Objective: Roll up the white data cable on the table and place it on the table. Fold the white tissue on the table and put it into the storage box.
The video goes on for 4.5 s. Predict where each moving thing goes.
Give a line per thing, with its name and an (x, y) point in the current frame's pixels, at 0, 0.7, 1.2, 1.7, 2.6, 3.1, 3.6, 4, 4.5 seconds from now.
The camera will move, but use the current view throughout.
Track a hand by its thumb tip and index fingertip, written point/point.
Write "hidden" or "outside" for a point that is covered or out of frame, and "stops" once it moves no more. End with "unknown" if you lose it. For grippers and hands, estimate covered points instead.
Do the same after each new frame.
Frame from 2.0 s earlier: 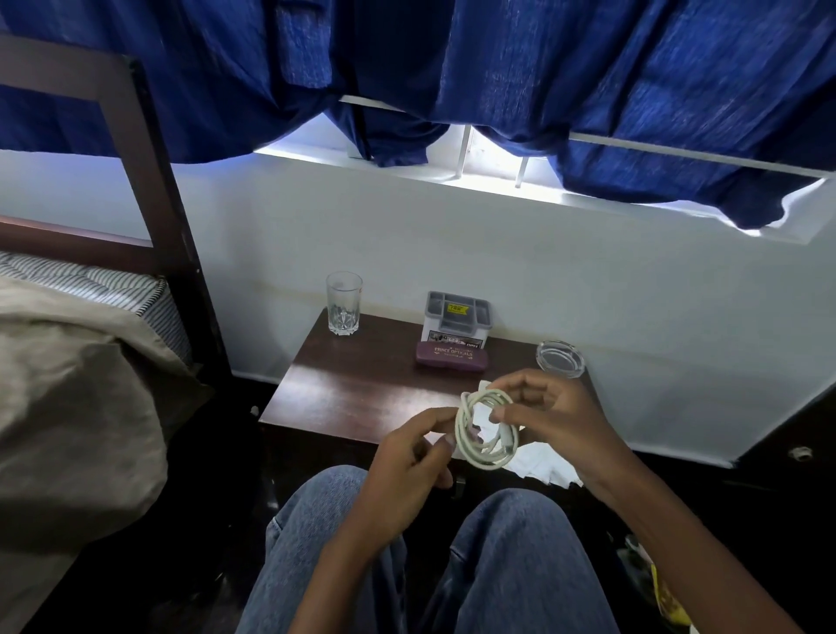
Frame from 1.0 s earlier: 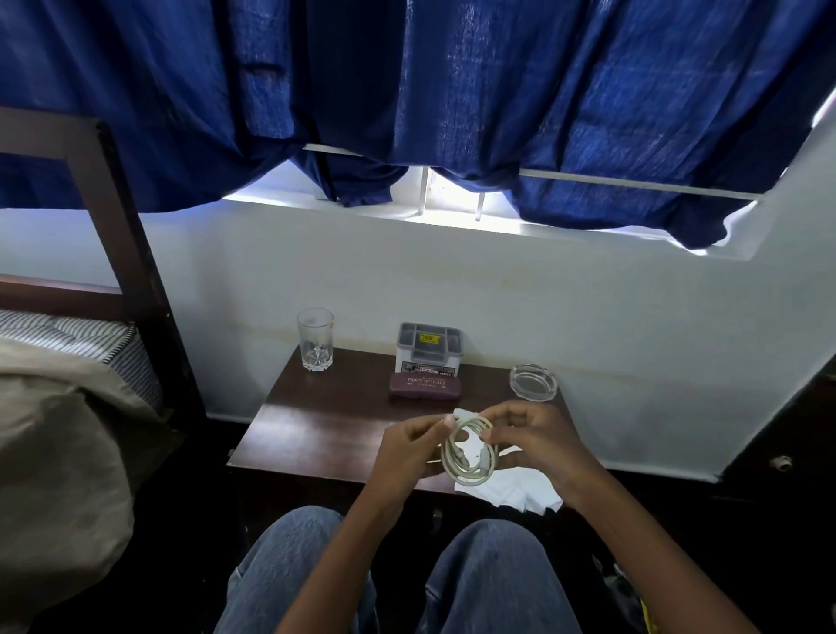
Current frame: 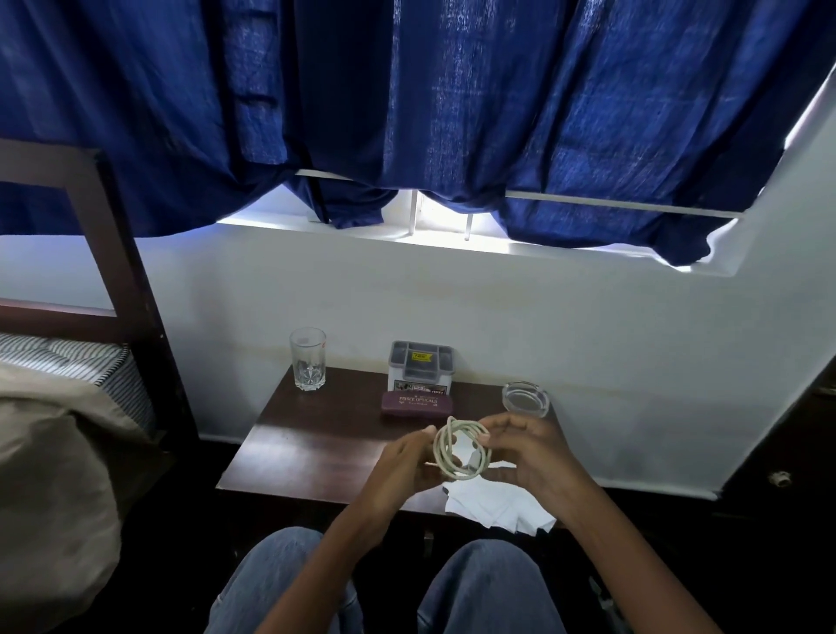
coiled white data cable: (461, 448) (482, 406) (474, 405) stops
small bunch of white tissues: hidden (471, 445) (471, 445) (471, 445) (466, 430) (454, 428) (424, 444) (416, 439) (417, 439)
left hand: (435, 430)/(462, 441) (466, 397)/(472, 401) (456, 412)/(464, 401) (412, 433)/(421, 431) (404, 429)/(415, 424) (410, 426)/(420, 421) (417, 414)/(430, 432) (403, 429)/(407, 424) (409, 418)/(411, 414)
right hand: (478, 442)/(476, 434) (493, 415)/(495, 402) (488, 413)/(482, 408) (498, 408)/(493, 401) (447, 451)/(449, 448) (455, 441)/(452, 444) (416, 439)/(416, 440) (447, 425)/(439, 416) (442, 419)/(436, 415)

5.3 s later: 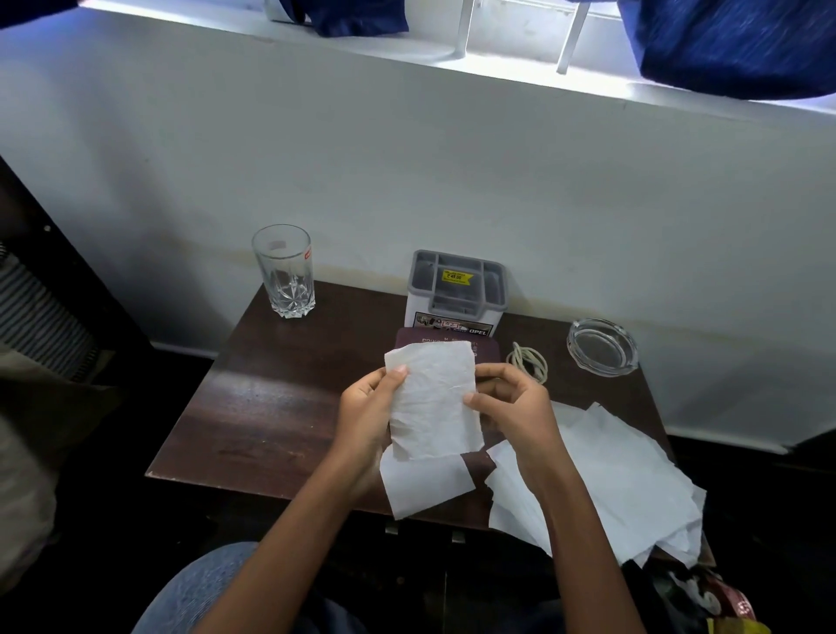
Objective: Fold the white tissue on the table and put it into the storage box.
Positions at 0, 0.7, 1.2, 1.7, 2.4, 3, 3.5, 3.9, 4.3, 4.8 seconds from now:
small bunch of white tissues: (434, 399) (389, 394) (327, 384) (385, 396) (437, 410) (440, 418) (442, 420) (422, 426) (436, 428) (427, 413)
left hand: (408, 369)/(420, 373) (377, 366)/(381, 368) (314, 354)/(316, 355) (364, 366)/(386, 373) (384, 348)/(443, 369) (393, 345)/(456, 373) (423, 387)/(441, 396) (400, 394)/(419, 398) (413, 396)/(435, 400) (407, 369)/(461, 391)
right hand: (463, 393)/(468, 370) (464, 408)/(460, 395) (455, 429)/(446, 433) (523, 385)/(535, 373) (469, 382)/(484, 345) (464, 392)/(479, 342) (573, 421)/(570, 405) (578, 460)/(574, 462) (587, 410)/(583, 415) (427, 444)/(425, 447)

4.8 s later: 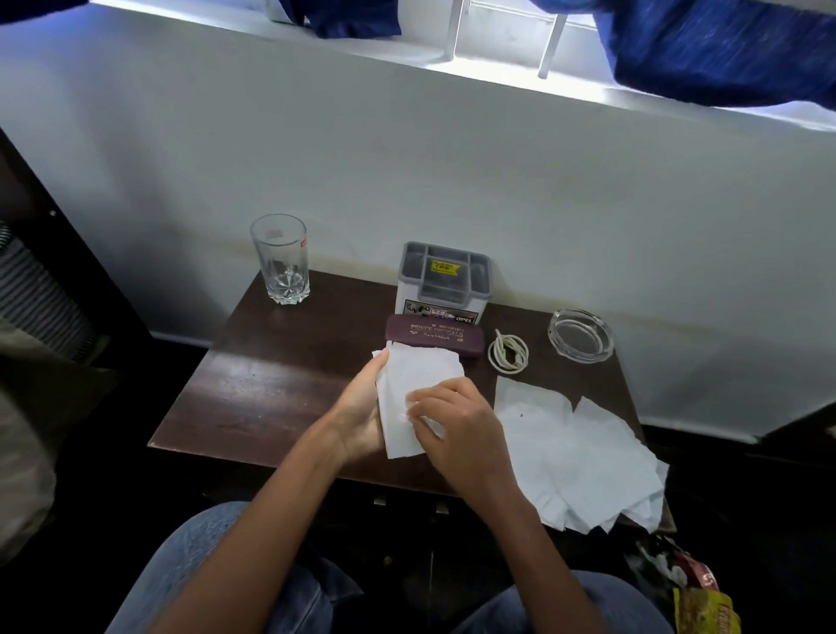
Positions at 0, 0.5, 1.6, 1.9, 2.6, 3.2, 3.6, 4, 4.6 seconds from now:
small bunch of white tissues: (413, 387) (424, 397) (413, 398) (425, 403) (429, 401) (397, 391) (401, 395) (404, 396) (417, 377)
left hand: (396, 348)/(445, 368) (406, 373)/(424, 378) (404, 365)/(420, 375) (406, 354)/(438, 370) (423, 380)/(437, 385) (386, 377)/(391, 374) (388, 384)/(396, 380) (394, 383)/(400, 382) (391, 343)/(435, 367)
right hand: (413, 416)/(412, 419) (545, 388)/(529, 375) (518, 412)/(515, 413) (461, 372)/(456, 372) (491, 385)/(483, 360) (524, 423)/(515, 416) (471, 435)/(482, 435) (503, 409)/(500, 413) (399, 407)/(391, 406)

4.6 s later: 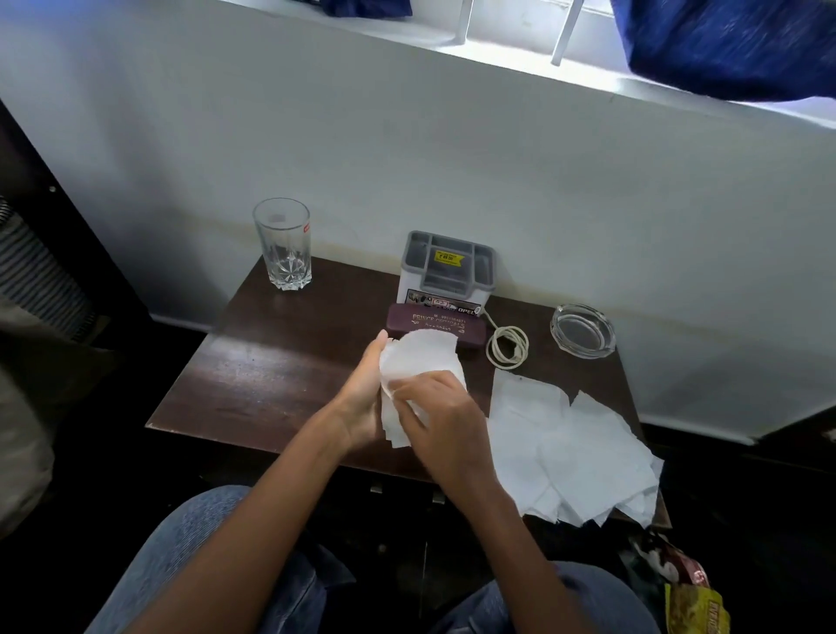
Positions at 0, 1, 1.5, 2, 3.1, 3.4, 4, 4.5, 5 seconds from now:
small bunch of white tissues: (418, 366) (419, 381) (422, 377) (426, 387) (431, 375) (433, 371) (442, 377) (476, 344) (510, 254)
left hand: (393, 331)/(437, 357) (410, 351)/(428, 359) (396, 362)/(410, 358) (384, 382)/(414, 352) (403, 356)/(415, 358) (402, 377)/(403, 355) (382, 373)/(418, 373) (378, 369)/(405, 348) (402, 371)/(407, 345)
right hand: (399, 395)/(391, 395) (442, 371)/(434, 359) (453, 371)/(446, 342) (446, 374)/(456, 340) (456, 374)/(448, 353) (457, 376)/(456, 355) (489, 360)/(468, 349) (509, 356)/(522, 333) (545, 248)/(545, 229)

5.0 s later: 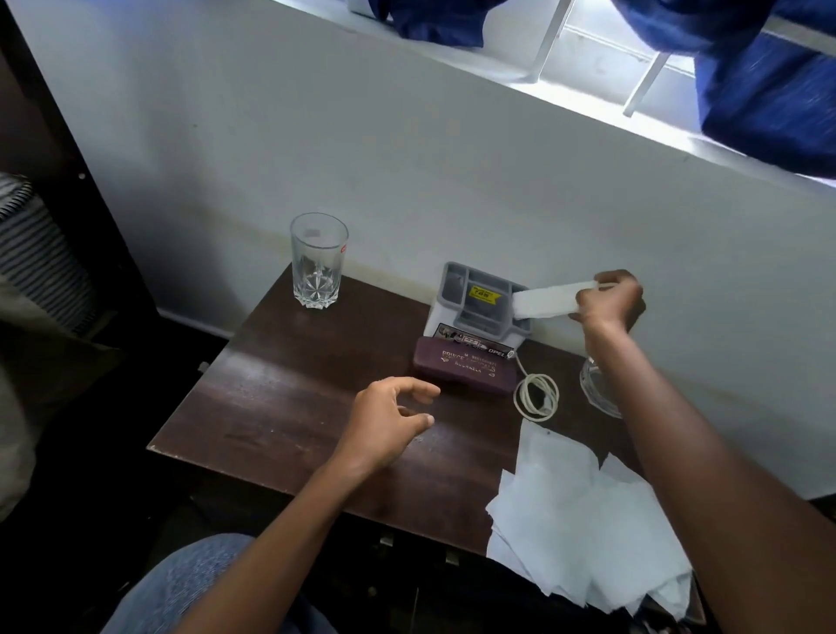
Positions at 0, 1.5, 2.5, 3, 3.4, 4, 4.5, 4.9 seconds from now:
small bunch of white tissues: (553, 301) (533, 307) stops
loose pile of white tissues: (585, 520) (544, 522) (493, 499) stops
small bunch of white tissues: hidden hidden (506, 488) (526, 469) (461, 436) (437, 426) (433, 425) (439, 431)
left hand: (433, 417)/(443, 391) (530, 512)/(533, 456) (445, 422)/(462, 409) (510, 464)/(508, 409) (454, 404)/(464, 414) (426, 384)/(443, 395) (424, 384)/(440, 395) (431, 392)/(447, 403)
right hand: (589, 299)/(590, 278) (551, 495)/(551, 480) (531, 472)/(528, 464) (530, 447)/(524, 440) (573, 418)/(568, 408) (554, 460)/(540, 459) (559, 447)/(553, 443) (571, 419)/(568, 412)

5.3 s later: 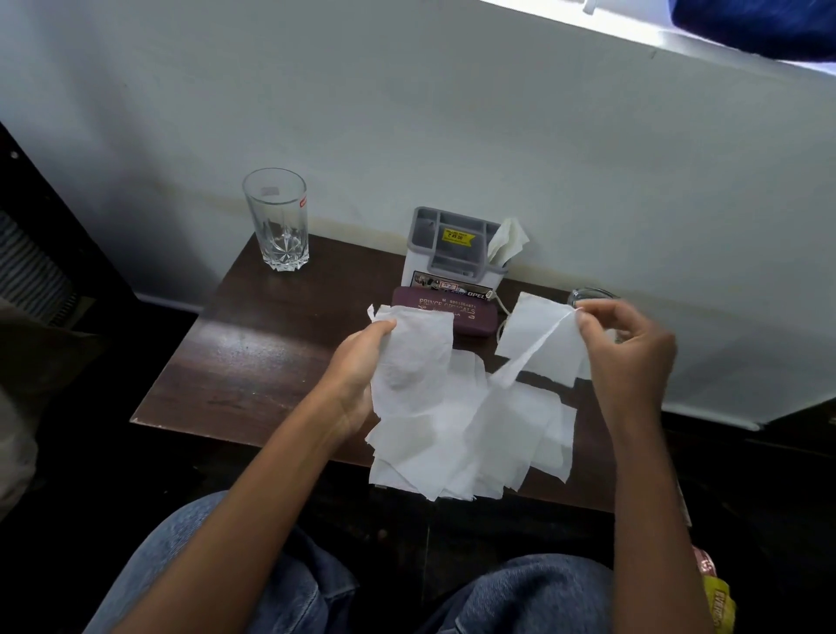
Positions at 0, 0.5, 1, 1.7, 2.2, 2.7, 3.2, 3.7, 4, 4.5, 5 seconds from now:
small bunch of white tissues: (413, 359) (394, 351) (413, 370) (460, 422) (450, 398) (381, 354) (404, 360) (426, 340) (427, 350) (411, 346) (384, 349)
left hand: (396, 322)/(416, 329) (372, 311)/(388, 317) (397, 329)/(418, 337) (449, 347)/(466, 380) (438, 376)/(458, 377) (361, 344)/(375, 335) (386, 346)/(402, 340) (404, 324)/(433, 326) (372, 306)/(431, 318) (386, 325)/(400, 327) (359, 328)/(372, 329)
right hand: (583, 311)/(573, 303) (529, 364)/(525, 359) (541, 314)/(536, 313) (459, 344)/(445, 345) (502, 330)/(485, 313) (510, 385)/(504, 386) (543, 345)/(546, 345) (456, 311)/(471, 297) (466, 327)/(473, 317) (537, 353)/(533, 351) (526, 397)/(518, 398)

